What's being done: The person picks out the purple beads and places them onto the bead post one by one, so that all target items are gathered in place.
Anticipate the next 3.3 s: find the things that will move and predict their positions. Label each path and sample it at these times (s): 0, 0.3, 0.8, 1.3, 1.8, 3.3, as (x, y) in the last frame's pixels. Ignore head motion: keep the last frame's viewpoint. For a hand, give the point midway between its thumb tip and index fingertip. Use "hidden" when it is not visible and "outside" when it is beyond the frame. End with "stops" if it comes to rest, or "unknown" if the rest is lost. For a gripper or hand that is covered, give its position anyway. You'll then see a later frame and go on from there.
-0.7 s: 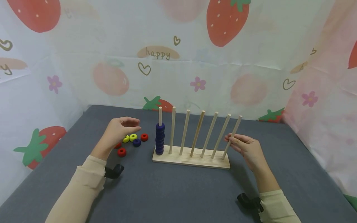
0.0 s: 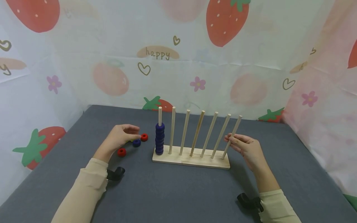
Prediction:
purple bead: (137, 143) (137, 143) (138, 143) (139, 146) (137, 138) (148, 103)
left hand: (141, 131) (141, 133) (141, 137) (141, 142) (139, 135) (151, 103)

